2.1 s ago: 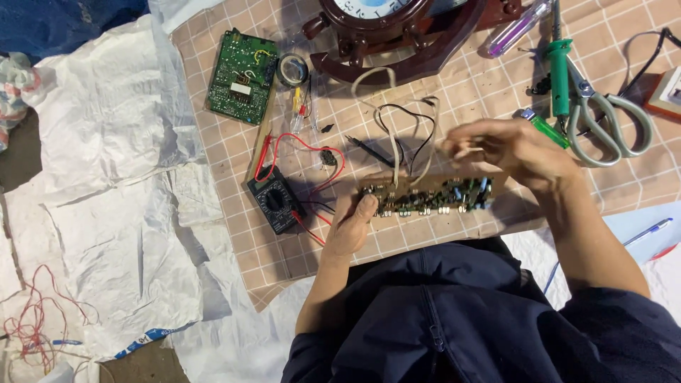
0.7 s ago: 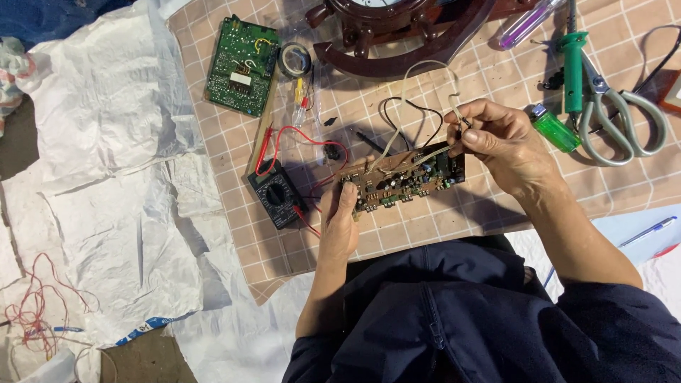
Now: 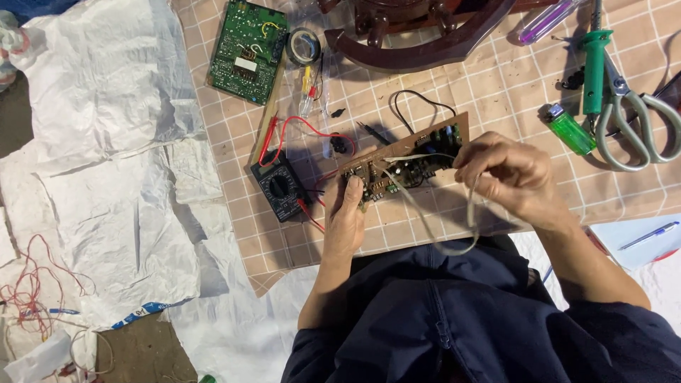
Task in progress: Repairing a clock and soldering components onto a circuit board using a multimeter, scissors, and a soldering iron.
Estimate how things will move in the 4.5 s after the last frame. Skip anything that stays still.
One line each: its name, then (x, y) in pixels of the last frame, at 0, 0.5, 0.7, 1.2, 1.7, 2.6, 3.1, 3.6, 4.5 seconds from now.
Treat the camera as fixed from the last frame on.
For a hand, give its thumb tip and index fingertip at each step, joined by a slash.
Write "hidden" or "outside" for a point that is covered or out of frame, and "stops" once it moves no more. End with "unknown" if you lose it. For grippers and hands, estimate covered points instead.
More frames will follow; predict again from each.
brown circuit board with wires: (406, 161) (409, 157) (411, 156) (428, 168) (466, 132) (460, 139) (461, 136) (448, 143) (442, 149)
left hand: (357, 178)/(368, 152) (353, 187)/(352, 182) (362, 176)/(367, 153) (365, 169)/(381, 148) (418, 186)/(392, 165) (373, 154)/(359, 136) (418, 177)/(403, 162) (425, 167)/(415, 163) (386, 153)/(387, 155)
right hand: (470, 183)/(470, 181) (445, 220)/(441, 220) (452, 223)/(440, 210) (483, 190)/(468, 166) (502, 155)/(503, 151) (494, 157)/(495, 157) (495, 159)/(495, 154) (479, 167)/(480, 158) (481, 171)/(479, 165)

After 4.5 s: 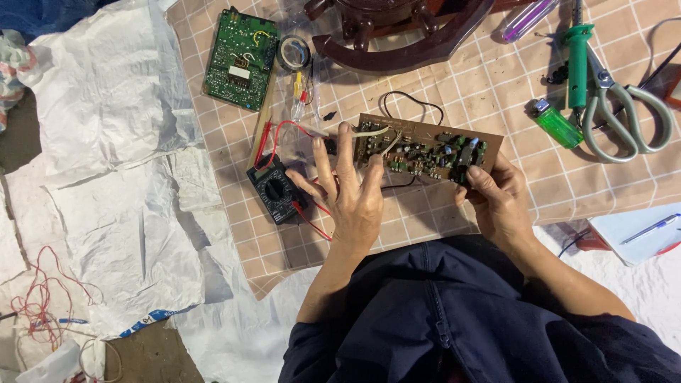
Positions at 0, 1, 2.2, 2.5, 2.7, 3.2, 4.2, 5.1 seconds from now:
brown circuit board with wires: (429, 150) (412, 169) (405, 184) (404, 177) (407, 176) (403, 175) (477, 162) (454, 168)
black multimeter probe: (368, 138) (368, 138) (368, 138) (368, 138) (368, 138) (368, 138) (368, 138) (326, 146)
left hand: (373, 156)/(374, 158) (410, 158)/(367, 130) (395, 150)/(366, 143) (402, 149)/(371, 136) (400, 154)/(375, 139) (406, 144)/(363, 116) (391, 177)/(382, 178) (339, 187)/(342, 188)
right hand: (469, 171)/(467, 164) (449, 201)/(455, 175) (425, 130)/(422, 128) (419, 146)/(423, 138) (411, 147)/(416, 137) (410, 160)/(414, 125) (497, 143)/(500, 130) (501, 215)/(494, 213)

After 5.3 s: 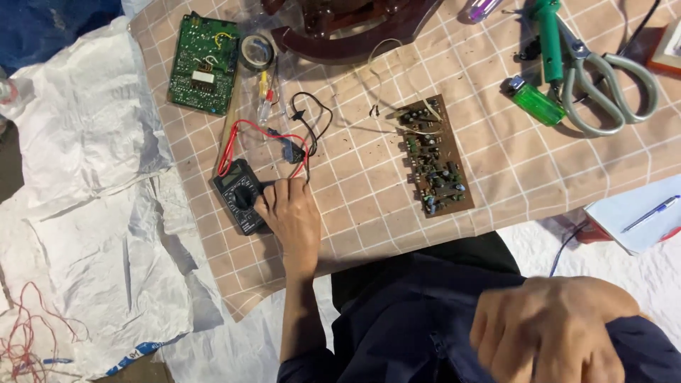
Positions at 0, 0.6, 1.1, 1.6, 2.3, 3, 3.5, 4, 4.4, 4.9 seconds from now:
green soldering iron: (550, 29) (550, 29) (550, 29) (550, 29) (550, 29) (550, 29) (550, 29) (572, 19) (525, 89) (516, 80)
grey-handled scissors: (594, 73) (594, 73) (594, 73) (594, 73) (594, 73) (594, 73) (594, 73) (594, 73) (594, 73) (607, 80)
purple-handled screwdriver: (482, 9) (482, 9) (482, 9) (482, 9) outside (499, 3) (457, 36) stops
left hand: (303, 182)/(305, 187) (321, 176)/(318, 177) (328, 182)/(332, 180) (330, 177)/(327, 179) stops
right hand: outside/(564, 363) outside/(572, 365) (508, 209)/(508, 210) (525, 26)/(526, 11) (491, 24)/(489, 6) (480, 30)/(489, 32) (629, 43)/(622, 36) (575, 59)/(593, 15) (552, 106)/(549, 82) (608, 113)/(622, 73)

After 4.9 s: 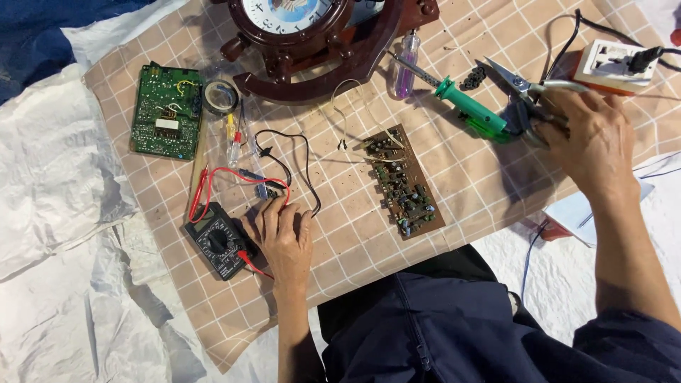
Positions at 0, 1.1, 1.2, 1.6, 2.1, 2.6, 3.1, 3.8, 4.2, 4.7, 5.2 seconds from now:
green soldering iron: (462, 101) (462, 101) (462, 101) (460, 103) (512, 111) (525, 117) (514, 120) (507, 120) (509, 120) (513, 126) (516, 129)
grey-handled scissors: (537, 98) (482, 18) (477, 32) stops
left hand: (307, 212)/(299, 209) (302, 213)/(298, 211) (310, 220)/(299, 214) (429, 254)/(407, 231) (412, 246)/(397, 220) (402, 144)/(400, 127) (397, 142)/(387, 133) stops
right hand: (544, 125)/(549, 90) (497, 38)/(506, 5) (505, 60)/(508, 55) (478, 122)/(482, 106) (567, 99)/(564, 97) (595, 91)/(574, 100) (574, 91)/(563, 95) (568, 90)/(554, 101) (572, 94)/(559, 102) (583, 104)/(565, 108) (589, 112)/(571, 113)

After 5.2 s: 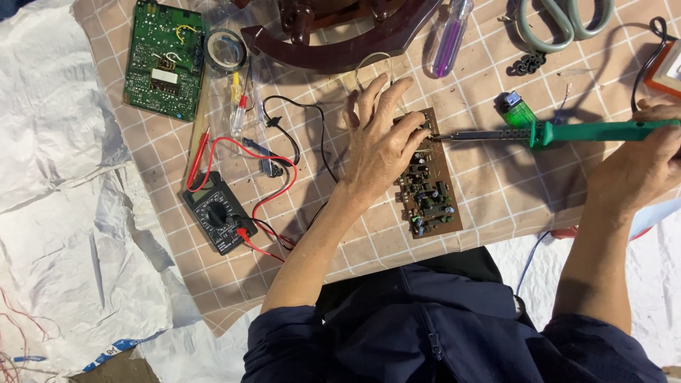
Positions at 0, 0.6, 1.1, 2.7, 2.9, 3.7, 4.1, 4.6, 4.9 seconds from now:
green soldering iron: (571, 132) (573, 142) (575, 145) (564, 160) (562, 152) (573, 126) (567, 127) stops
right hand: (675, 128)/(647, 122) (674, 161)/(643, 149) outside/(646, 146) (659, 180)/(635, 170) (658, 161)/(636, 156) (660, 118)/(637, 109) (649, 119)/(638, 114) (644, 116)/(636, 116) (644, 128)/(641, 122)

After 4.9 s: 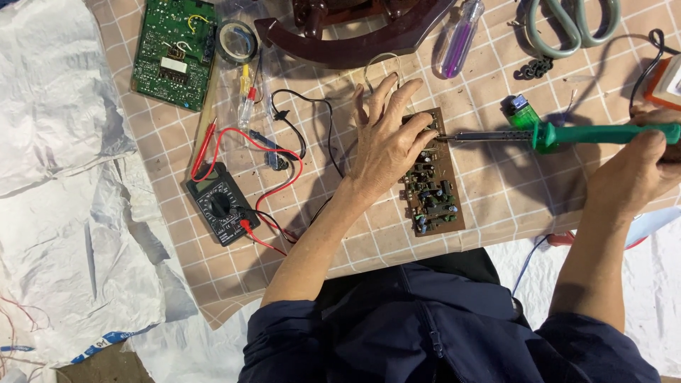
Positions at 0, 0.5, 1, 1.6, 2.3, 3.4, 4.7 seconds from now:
green soldering iron: (572, 134) (564, 156) (571, 149) (564, 156) (575, 155) stops
right hand: (646, 134)/(643, 128) (643, 172)/(634, 159) (659, 153)/(645, 151) (647, 174)/(638, 160) (667, 171)/(658, 161) (663, 167)/(652, 156) (659, 165)/(648, 156)

